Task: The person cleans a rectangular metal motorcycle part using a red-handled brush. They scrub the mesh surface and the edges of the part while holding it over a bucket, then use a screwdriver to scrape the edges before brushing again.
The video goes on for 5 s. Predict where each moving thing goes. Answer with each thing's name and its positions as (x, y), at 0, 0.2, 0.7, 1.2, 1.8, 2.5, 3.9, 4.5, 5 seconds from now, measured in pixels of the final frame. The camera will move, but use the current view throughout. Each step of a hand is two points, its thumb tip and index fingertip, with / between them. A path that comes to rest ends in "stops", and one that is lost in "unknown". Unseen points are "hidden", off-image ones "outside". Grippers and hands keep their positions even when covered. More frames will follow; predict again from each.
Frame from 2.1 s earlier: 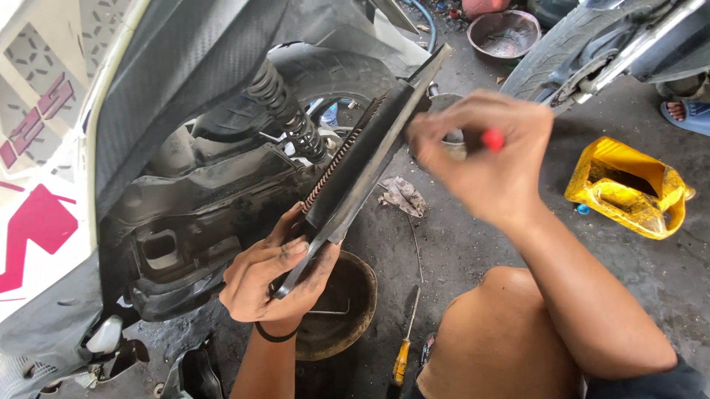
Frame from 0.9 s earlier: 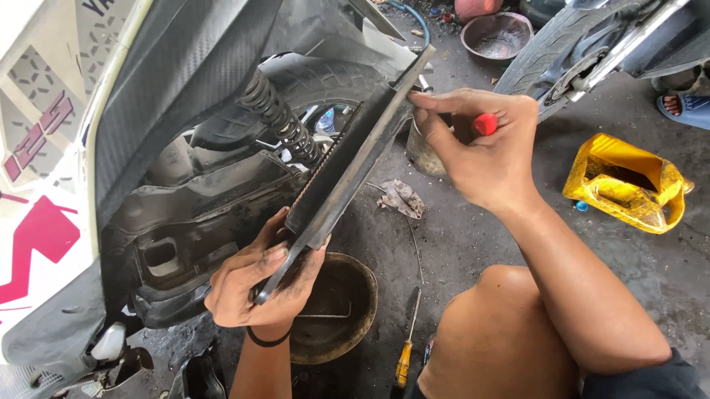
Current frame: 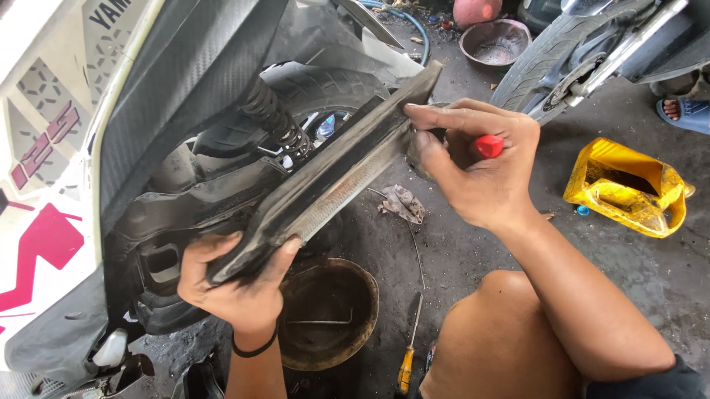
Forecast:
black air filter with metal mesh: (331, 172) (331, 175) (337, 178) (314, 199) (289, 215) (296, 211) (300, 209) (302, 214) (299, 228)
red-handled paintbrush: (485, 147) (488, 149) (471, 156) (459, 162) (421, 185) (435, 167) (445, 159) (436, 164) (420, 192)
left hand: (293, 243)/(240, 244) (288, 240)/(233, 240) (307, 238)/(259, 237) (261, 232)/(221, 212) (243, 238)/(209, 218) (252, 233)/(216, 218) (253, 227)/(218, 210) (252, 229)/(223, 210) (257, 236)/(230, 214)
right hand: (423, 126)/(409, 113) (407, 134)/(411, 118) (421, 138)/(411, 122) (389, 162)/(386, 148) (368, 171)/(360, 170) (379, 170)/(373, 160) (386, 168)/(378, 153) (379, 180)/(368, 164) (378, 204)/(369, 198)

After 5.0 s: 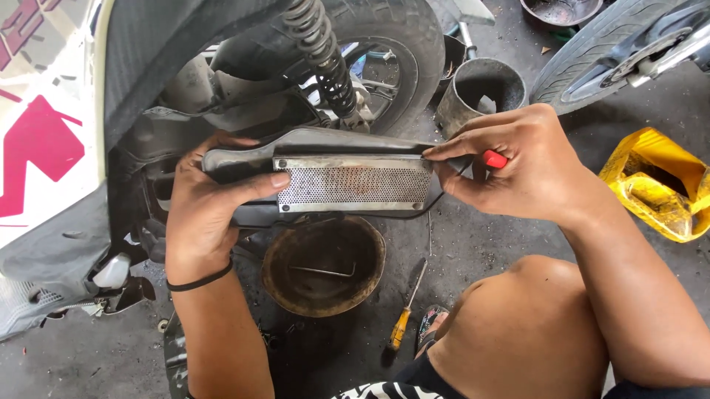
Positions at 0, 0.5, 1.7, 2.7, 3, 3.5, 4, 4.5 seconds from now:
black air filter with metal mesh: (338, 180) (338, 184) (366, 130) (358, 109) (380, 109) (359, 111) (386, 121) (381, 123)
red-handled paintbrush: (491, 160) (497, 160) (559, 151) (468, 172) (441, 215) (500, 139) (545, 151) (539, 148)
left hand: (289, 180)/(259, 150) (290, 183)/(261, 152) (295, 158)/(254, 133) (291, 152)/(249, 138) (306, 157)/(266, 140) (292, 153)/(250, 136) (313, 169)/(268, 150) (325, 191)/(267, 179)
right hand: (435, 166)/(426, 158) (435, 176)/(429, 168) (449, 146)/(486, 113) (382, 170)/(471, 57) (347, 235)/(349, 153) (417, 133)/(501, 36) (484, 96)/(498, 85) (492, 95)/(503, 85)

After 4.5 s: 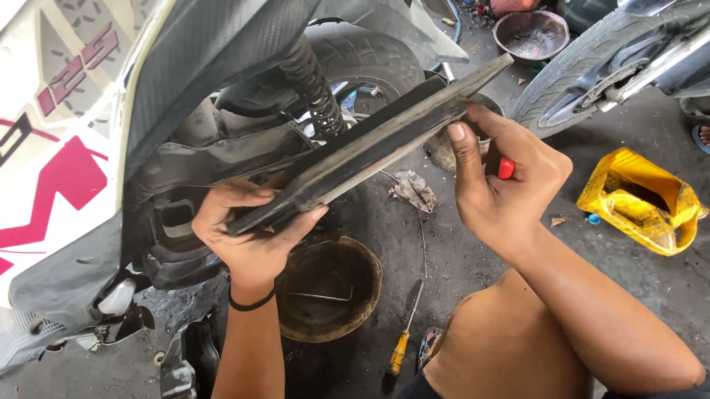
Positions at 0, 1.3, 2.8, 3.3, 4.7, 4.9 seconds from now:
black air filter with metal mesh: (366, 150) (379, 143) (354, 128) (355, 135) (364, 146) (359, 147)
red-handled paintbrush: (501, 166) (494, 143) (417, 190) (442, 171) (474, 148) (510, 111)
left hand: (320, 210)/(268, 202) (346, 193)/(325, 180) (336, 182)/(304, 157) (344, 189)/(301, 165) (354, 196)/(321, 179) (347, 196)/(312, 174)
right hand: (458, 124)/(467, 115) (431, 138)/(450, 107) (413, 212)/(450, 196) (443, 173)/(468, 172) (478, 140)/(507, 151) (506, 108)/(528, 122)

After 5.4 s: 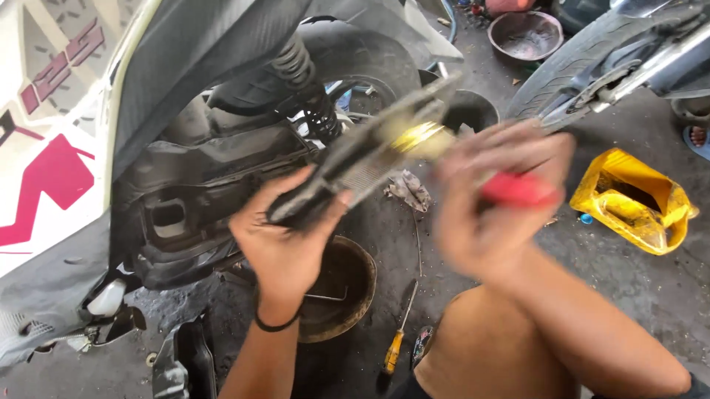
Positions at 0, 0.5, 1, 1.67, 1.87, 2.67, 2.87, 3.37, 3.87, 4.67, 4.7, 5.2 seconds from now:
black air filter with metal mesh: (366, 153) (394, 151) (365, 144) (389, 169) (395, 208) (261, 153) (277, 148) (208, 150) (205, 144) (163, 159) (169, 155) (297, 155)
red-handled paintbrush: (460, 161) (380, 221) (485, 135) (625, 95) (588, 95) (375, 216) (352, 227) (379, 211) (391, 230) (391, 253) (395, 248) (459, 144)
left hand: (348, 197)/(316, 172) (352, 202)/(321, 171) (328, 188)/(299, 160) (325, 200)/(302, 157) (333, 218)/(305, 163) (75, 365)/(122, 173) (204, 222)/(230, 157) (165, 231)/(172, 174) (199, 242)/(172, 191) (252, 286)/(160, 270) (242, 294)/(165, 266) (260, 238)/(264, 189)
right hand: (444, 162)/(453, 178) (401, 219)/(424, 212) (484, 126)/(487, 148) (641, 157)/(630, 138) (563, 139)/(542, 95) (359, 228)/(349, 219) (333, 235)/(336, 218) (329, 239)/(326, 216) (338, 243)/(339, 236) (320, 238)/(335, 237) (321, 235)/(336, 235) (375, 113)/(383, 126)

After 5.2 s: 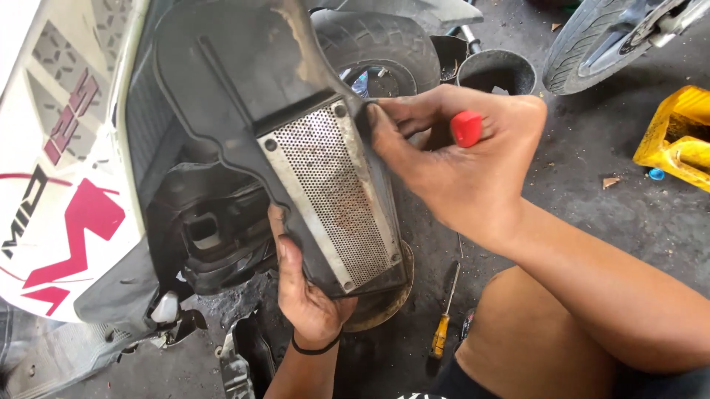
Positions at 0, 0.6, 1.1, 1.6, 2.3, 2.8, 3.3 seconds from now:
black air filter with metal mesh: (302, 161) (187, 225) (218, 256) (207, 250) (194, 211) (185, 197) (252, 181)
red-handled paintbrush: (464, 131) (446, 169) (452, 226) (455, 256) stops
yellow-handled screwdriver: (446, 315) (446, 315) (446, 315) (449, 311) (404, 349) (410, 312) (438, 127)
left hand: (282, 245)/(280, 196) (189, 319)/(116, 296) (196, 354)/(148, 321) (164, 314)/(216, 271) (178, 320)/(179, 264) (169, 290)/(176, 238) (209, 256)/(242, 206)
right hand: (371, 107)/(383, 119) (429, 203)/(414, 160) (460, 260)/(464, 256) (455, 324)/(451, 319) (431, 343)/(422, 341) unknown

